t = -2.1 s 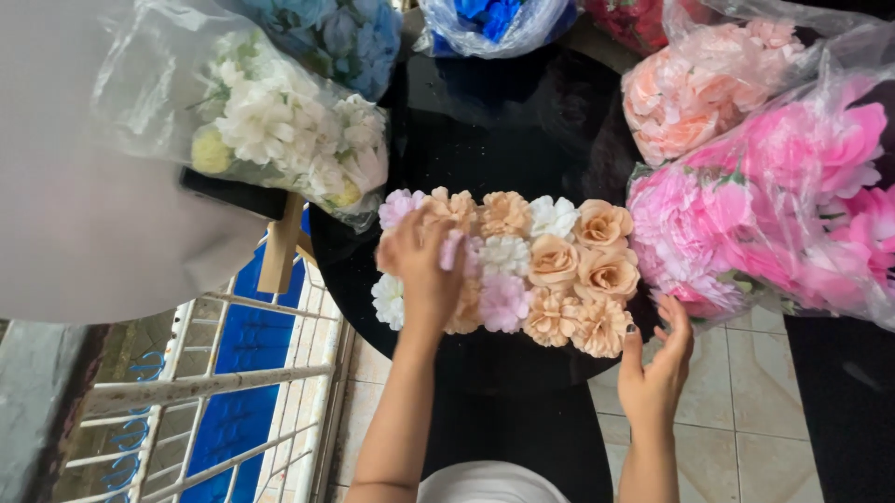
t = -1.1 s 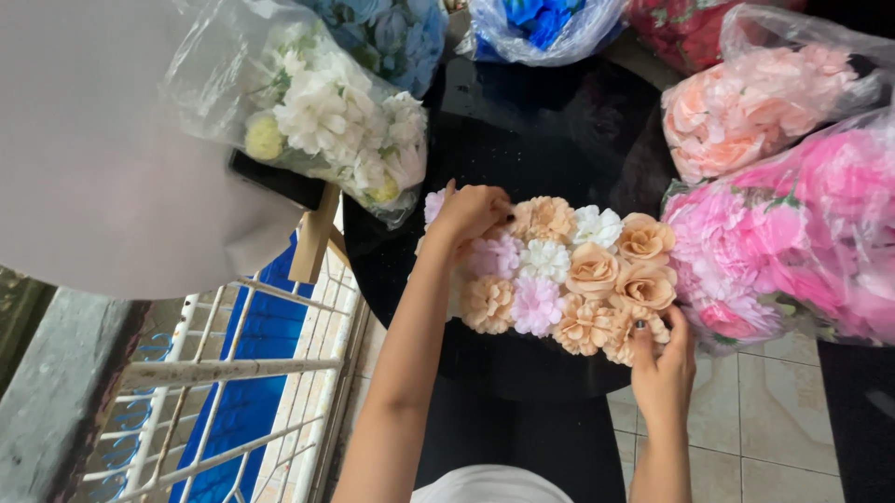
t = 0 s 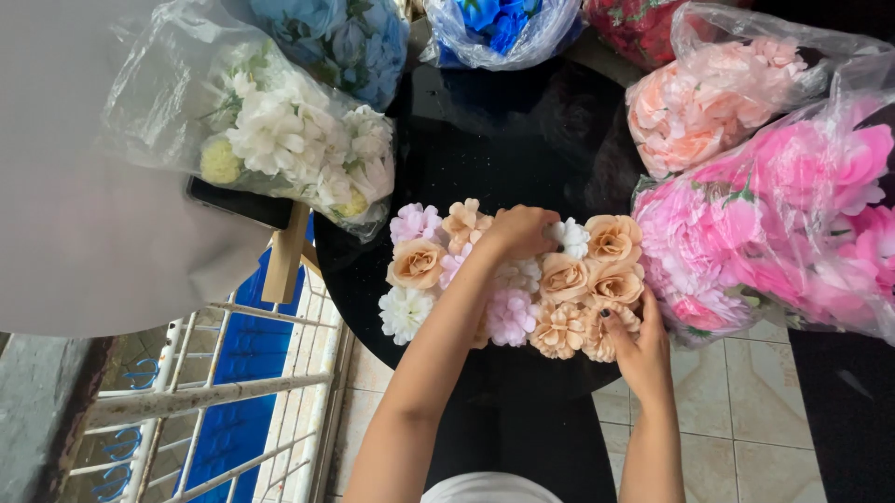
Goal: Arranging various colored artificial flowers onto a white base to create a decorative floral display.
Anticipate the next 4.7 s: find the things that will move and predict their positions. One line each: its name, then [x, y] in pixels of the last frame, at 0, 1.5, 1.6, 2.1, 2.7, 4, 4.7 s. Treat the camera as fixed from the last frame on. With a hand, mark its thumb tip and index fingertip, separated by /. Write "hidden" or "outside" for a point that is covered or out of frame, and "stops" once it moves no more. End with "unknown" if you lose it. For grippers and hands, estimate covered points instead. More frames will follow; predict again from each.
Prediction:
left hand: [558, 246]/[560, 222] [512, 236]/[508, 217] [517, 231]/[508, 203] [491, 226]/[501, 216] [483, 226]/[496, 223] [457, 220]/[450, 200] [456, 232]/[452, 222]
right hand: [601, 307]/[637, 277] [622, 308]/[642, 282] [599, 298]/[610, 272] [537, 264]/[545, 244] [536, 263]/[539, 238] [575, 263]/[592, 241] [566, 260]/[590, 229]

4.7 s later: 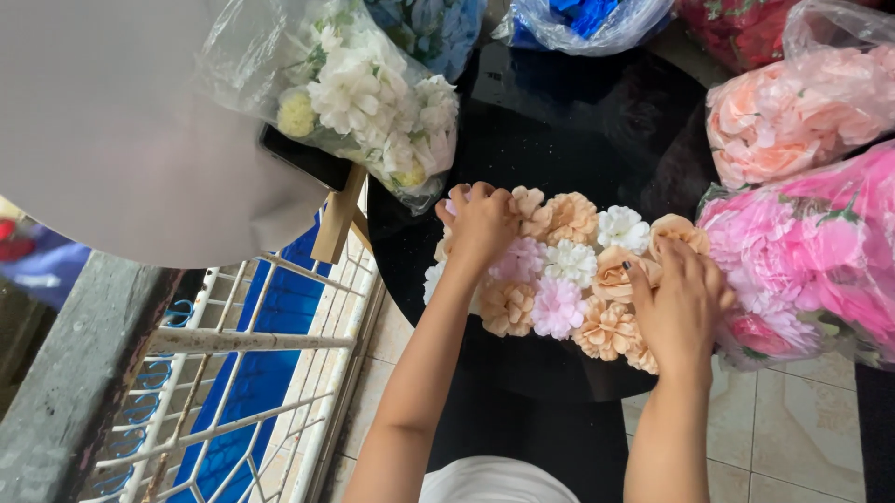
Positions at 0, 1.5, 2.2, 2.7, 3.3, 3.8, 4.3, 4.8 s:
peach rose: [484, 247] [484, 247] [479, 251] [450, 245] [459, 262] [590, 320] [689, 370] [682, 354]
peach carnation: [640, 352] [640, 352] [640, 352] [640, 352] [640, 352] [667, 358] [758, 384] [757, 386]
left hand: [513, 223]/[509, 212] [476, 209]/[489, 186] [476, 254]/[461, 236] [436, 252]/[444, 246] [455, 268]/[444, 244] [573, 324]/[581, 292] [666, 369]/[677, 348] [649, 340]/[652, 341]
right hand: [629, 271]/[660, 243] [533, 328]/[527, 323] [533, 329]/[526, 324] [536, 330]/[529, 324] [659, 353]/[670, 341] [671, 357]/[667, 366] [754, 386]/[750, 391] [758, 392]/[755, 400]

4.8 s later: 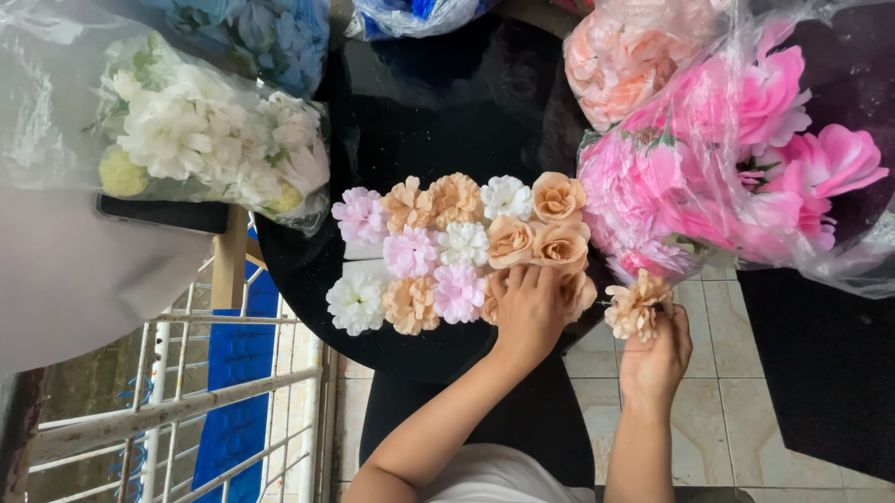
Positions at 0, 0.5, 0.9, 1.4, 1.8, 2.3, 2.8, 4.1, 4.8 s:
peach carnation: [638, 305] [544, 319] [358, 258] [368, 248] [341, 240] [367, 255] [348, 251] stops
left hand: [552, 289]/[552, 290] [542, 338]/[536, 300] [359, 261]/[359, 249] [368, 246]/[355, 261] [337, 240]/[338, 242] [365, 255]/[359, 256] [339, 294]/[316, 275] [552, 328]/[554, 301] [543, 301]/[548, 299]
right hand: [659, 308]/[657, 316] [569, 334]/[568, 321] [565, 314]/[607, 277] [562, 301]/[589, 274] [572, 293]/[591, 271] [564, 298]/[594, 268] [563, 295]/[607, 264] [586, 302]/[611, 268] [595, 307]/[607, 274]

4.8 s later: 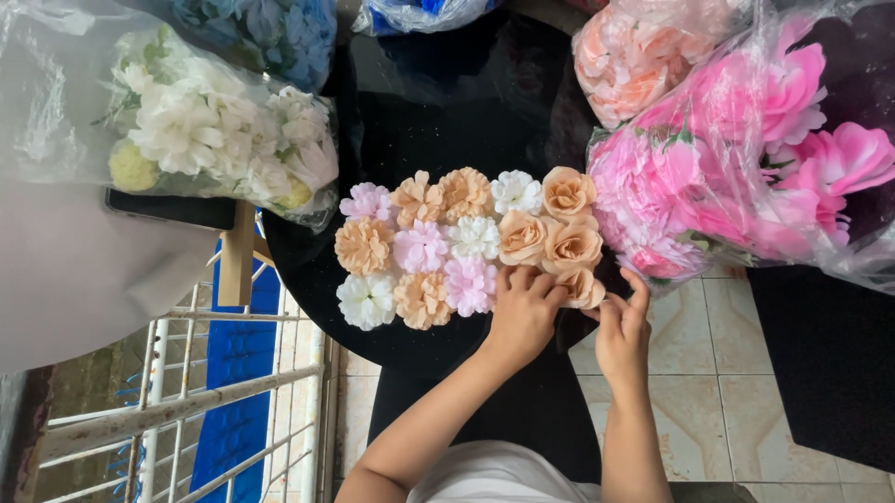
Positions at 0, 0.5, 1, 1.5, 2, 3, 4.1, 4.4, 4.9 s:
left hand: [557, 297]/[562, 295] [526, 288]/[530, 265] [509, 290]/[513, 269] [401, 316]/[408, 310] [534, 330]/[540, 307] [550, 298]/[557, 297] [496, 313]/[506, 299] [514, 307]/[517, 299] [510, 302]/[516, 298]
right hand: [609, 304]/[621, 270] [611, 298]/[623, 271] [569, 296]/[577, 276] [606, 302]/[609, 263] [588, 276]/[593, 278] [615, 283]/[600, 277] [569, 298]/[566, 286] [552, 297]/[550, 290] [549, 297]/[547, 291]

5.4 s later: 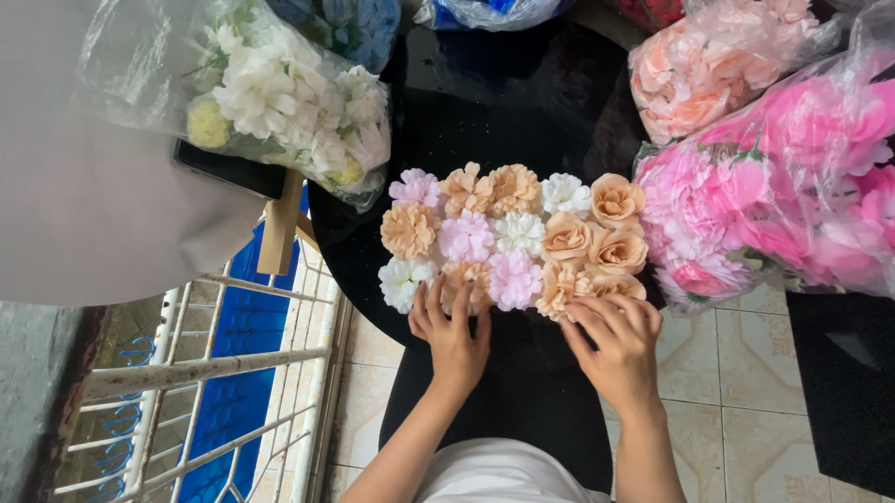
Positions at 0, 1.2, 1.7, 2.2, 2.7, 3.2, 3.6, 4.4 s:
peach rose: [618, 291] [618, 291] [618, 291] [618, 291] [618, 291] [618, 291] [615, 297] [609, 308]
left hand: [481, 306]/[471, 285] [391, 230]/[397, 224] [412, 236]/[414, 230] [392, 231]/[397, 223] [421, 237]/[419, 230] [415, 277]/[403, 257] [420, 282]/[413, 255] [537, 320]/[550, 300]
right hand: [563, 316]/[565, 308] [569, 303]/[562, 303] [567, 305]/[562, 306] [567, 301]/[562, 303] [563, 303]/[558, 301] [575, 307]/[572, 295] [558, 300]/[557, 280] [602, 299]/[607, 291]

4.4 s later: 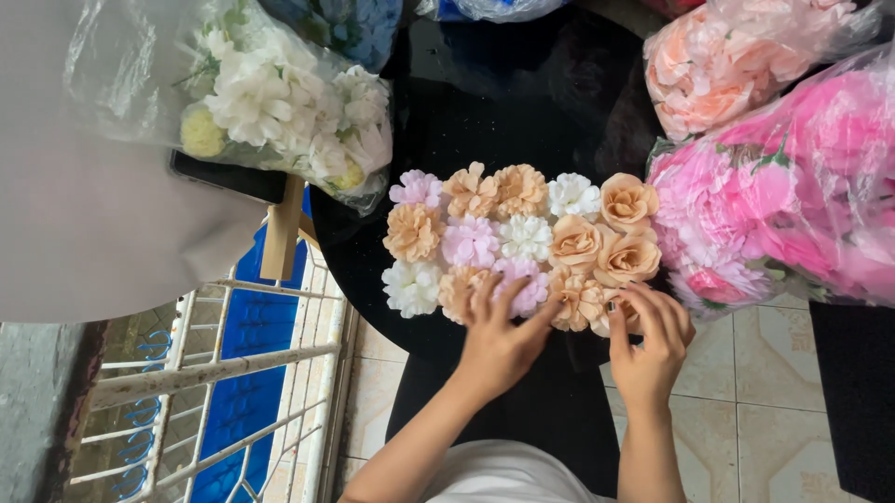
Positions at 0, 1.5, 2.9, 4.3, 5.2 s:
peach carnation: [575, 299] [409, 309] [526, 286] stops
lilac flower: [522, 284] [522, 276] [572, 285] [570, 296] [566, 294]
left hand: [546, 322]/[559, 303] [429, 321]/[417, 321] [521, 307]/[522, 297] [490, 234]/[492, 225] [399, 285]/[376, 261]
right hand: [613, 302]/[618, 293] [502, 314]/[500, 302] [569, 311]/[560, 307] [568, 317]/[576, 306] [583, 315]/[572, 301]

